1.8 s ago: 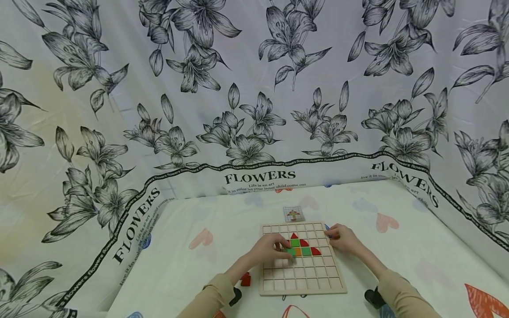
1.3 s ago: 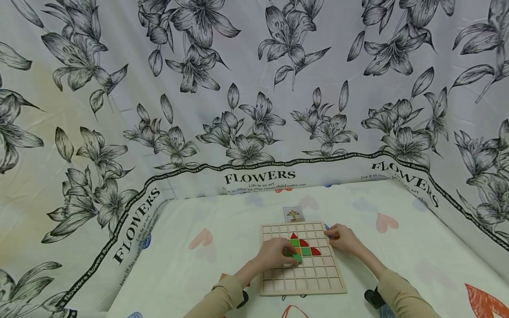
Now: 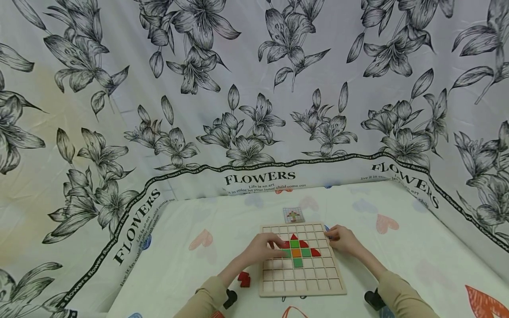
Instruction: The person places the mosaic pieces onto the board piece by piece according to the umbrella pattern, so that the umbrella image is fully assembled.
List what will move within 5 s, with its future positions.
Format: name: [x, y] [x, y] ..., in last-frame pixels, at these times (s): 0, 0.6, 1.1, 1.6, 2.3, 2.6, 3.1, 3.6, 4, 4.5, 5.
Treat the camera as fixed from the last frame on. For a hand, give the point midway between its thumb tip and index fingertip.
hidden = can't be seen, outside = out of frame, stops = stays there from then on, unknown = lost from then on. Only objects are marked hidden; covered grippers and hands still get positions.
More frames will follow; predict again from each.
orange square mosaic tile: [224, 278] [224, 278] [224, 278] [225, 279] [232, 268] [243, 258] [268, 254] [288, 260] [298, 268] [300, 272] [300, 273]
left hand: [280, 253] [235, 255] [219, 277] [217, 282] [226, 272] [238, 263] [263, 257] [284, 262] [292, 272] [295, 277] [296, 277]

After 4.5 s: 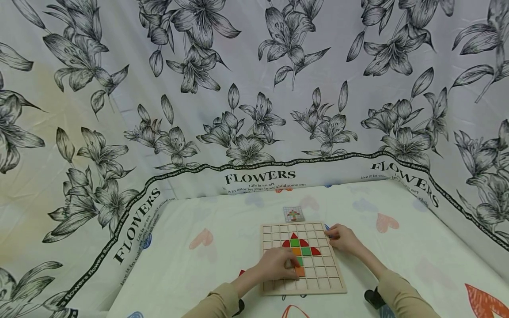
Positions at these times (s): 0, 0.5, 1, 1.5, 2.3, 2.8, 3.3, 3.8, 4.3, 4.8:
red quarter-circle mosaic tile: [243, 274] [243, 274] [243, 274] [243, 274] [244, 274] [254, 265] [276, 266] [295, 275] [301, 282] [301, 282]
left hand: [295, 275] [296, 276] [285, 266] [245, 260] [237, 278] [248, 270] [271, 270] [291, 280] [297, 286] [298, 287]

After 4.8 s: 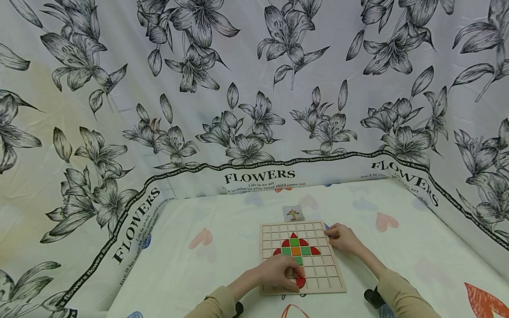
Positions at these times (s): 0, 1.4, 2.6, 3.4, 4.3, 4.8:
left hand: [297, 287] [297, 286] [296, 286] [268, 269] [240, 282] [241, 285]

